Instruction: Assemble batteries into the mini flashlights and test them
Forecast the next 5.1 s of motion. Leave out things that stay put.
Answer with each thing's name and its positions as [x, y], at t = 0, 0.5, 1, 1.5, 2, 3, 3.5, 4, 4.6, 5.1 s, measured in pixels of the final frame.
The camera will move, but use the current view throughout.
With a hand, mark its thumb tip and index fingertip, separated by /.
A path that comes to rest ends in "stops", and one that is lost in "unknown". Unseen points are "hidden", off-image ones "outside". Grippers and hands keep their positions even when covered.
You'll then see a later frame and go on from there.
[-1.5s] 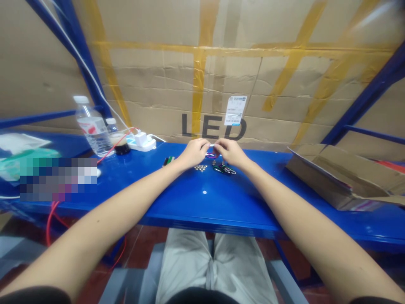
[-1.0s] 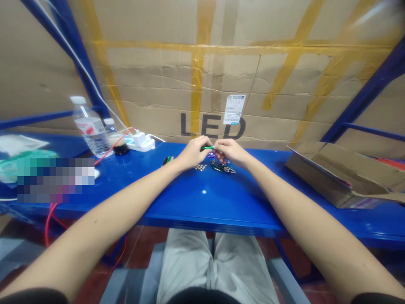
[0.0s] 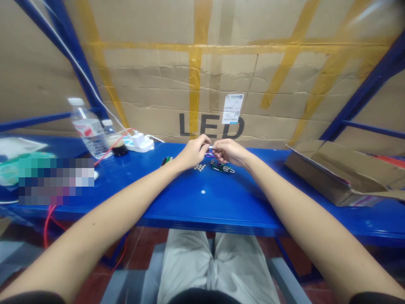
green mini flashlight half: [210, 147] [209, 147] [210, 144] [217, 174] stops
left hand: [208, 145]/[211, 145] [210, 147]/[212, 146] [210, 145]/[212, 143] [202, 142]/[207, 142] [198, 141]/[201, 139] [192, 157]/[193, 157] [196, 162]/[201, 164] [202, 147]/[204, 144] [206, 145]/[207, 136] [187, 159]/[188, 157]
right hand: [212, 150]/[218, 150] [213, 150]/[218, 150] [212, 143]/[214, 149] [212, 152]/[216, 155] [225, 145]/[224, 149] [223, 153]/[219, 154] [217, 154]/[212, 156] [215, 149]/[212, 151] [209, 146]/[209, 146] [220, 146]/[220, 147]

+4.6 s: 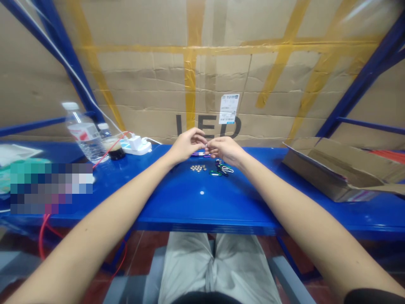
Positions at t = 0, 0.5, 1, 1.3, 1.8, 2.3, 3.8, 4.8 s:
green mini flashlight barrel: hidden hidden [189, 142] [191, 142] [197, 143] [200, 146] [207, 144] [214, 141]
left hand: [203, 145]/[204, 136] [185, 161]/[186, 158] [193, 145]/[195, 144] [194, 146]/[197, 144] [198, 150]/[201, 148] [200, 152]/[202, 149] [204, 151]/[206, 149] [206, 145]/[208, 145]
right hand: [207, 146]/[206, 147] [217, 146]/[217, 147] [208, 159]/[203, 162] [208, 162]/[204, 164] [207, 149]/[204, 148] [203, 149]/[200, 151] [214, 147]/[201, 144] [213, 145]/[213, 141]

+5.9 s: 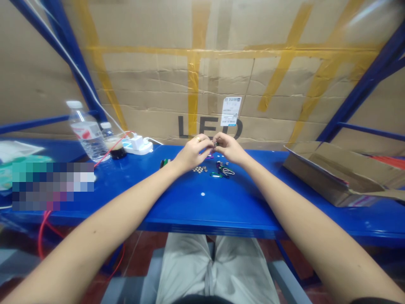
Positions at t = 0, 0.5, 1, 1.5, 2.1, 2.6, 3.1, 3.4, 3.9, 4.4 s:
left hand: [212, 148]/[213, 149] [202, 142]/[205, 143] [203, 166]/[210, 165] [204, 171]/[206, 173] [208, 152]/[213, 152] [209, 152]/[213, 151] [218, 169]/[221, 170] [216, 167]/[219, 168] [210, 168]/[213, 169] [204, 152]/[208, 153]
right hand: [213, 150]/[215, 143] [210, 151]/[215, 145] [210, 156]/[207, 153] [214, 154]/[207, 154] [214, 156]/[209, 155] [213, 154]/[210, 154] [219, 151]/[218, 147] stops

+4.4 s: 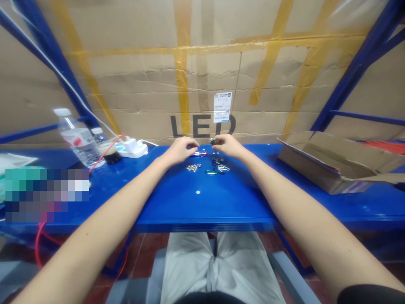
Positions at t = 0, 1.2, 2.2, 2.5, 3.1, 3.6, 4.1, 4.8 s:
green mini flashlight barrel: [213, 142] [204, 147] [205, 147] [205, 151] [204, 154] [201, 145] [186, 142] [189, 140]
left hand: [198, 151]/[201, 152] [203, 150]/[205, 148] [203, 149]/[203, 148] [196, 146]/[199, 144] [199, 154]/[204, 152] [202, 148]/[200, 145] [186, 136]/[185, 133] [194, 140]/[192, 137]
right hand: [213, 148]/[210, 145] [204, 154]/[201, 152] [204, 153]/[206, 149] [204, 158]/[202, 154] [204, 162]/[204, 158] [201, 154]/[202, 145] [209, 148]/[201, 150] [208, 143]/[207, 146]

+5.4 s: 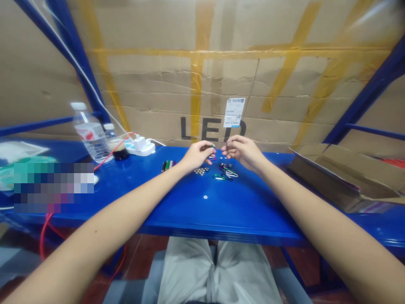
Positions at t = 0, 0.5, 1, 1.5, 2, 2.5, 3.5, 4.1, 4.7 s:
green mini flashlight barrel: [209, 148] [213, 149] [214, 152] [215, 151] [213, 151] [213, 153] [217, 154] [217, 154] [197, 140]
left hand: [214, 149]/[215, 147] [217, 152]/[218, 151] [217, 155]/[219, 153] [217, 154]/[219, 152] [217, 154]/[219, 153] [217, 153]/[217, 157] [219, 156]/[218, 159] [218, 156]/[218, 159] [202, 142]/[206, 141]
right hand: [225, 144]/[229, 144] [219, 146]/[222, 149] [225, 153]/[221, 154] [225, 151]/[224, 151] [222, 151]/[222, 152] [222, 154]/[222, 159] [221, 159]/[227, 159] [222, 158]/[226, 156] [225, 157]/[217, 159]

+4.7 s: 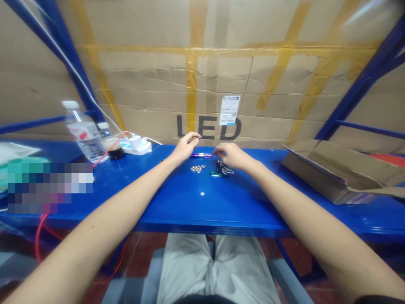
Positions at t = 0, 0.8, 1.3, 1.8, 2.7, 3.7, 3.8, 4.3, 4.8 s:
green mini flashlight half: [215, 176] [215, 176] [215, 176] [215, 176] [216, 175] [210, 150] stops
green mini flashlight barrel: [193, 139] [204, 158] [211, 150] [201, 147] [192, 144] [201, 148] [202, 145] stops
left hand: [198, 140]/[201, 139] [201, 167]/[212, 161] [214, 157]/[220, 151] [205, 150]/[210, 145] [198, 147]/[198, 145] [211, 151]/[205, 156] [209, 148]/[205, 155] [211, 147]/[205, 152] [205, 143]/[208, 147]
right hand: [221, 155]/[213, 157] [219, 159]/[215, 162] [215, 157]/[214, 156] [229, 162]/[226, 160] [217, 173]/[217, 173] [211, 154]/[212, 152] [210, 155]/[210, 151] [213, 153]/[209, 154] [213, 155]/[210, 158]

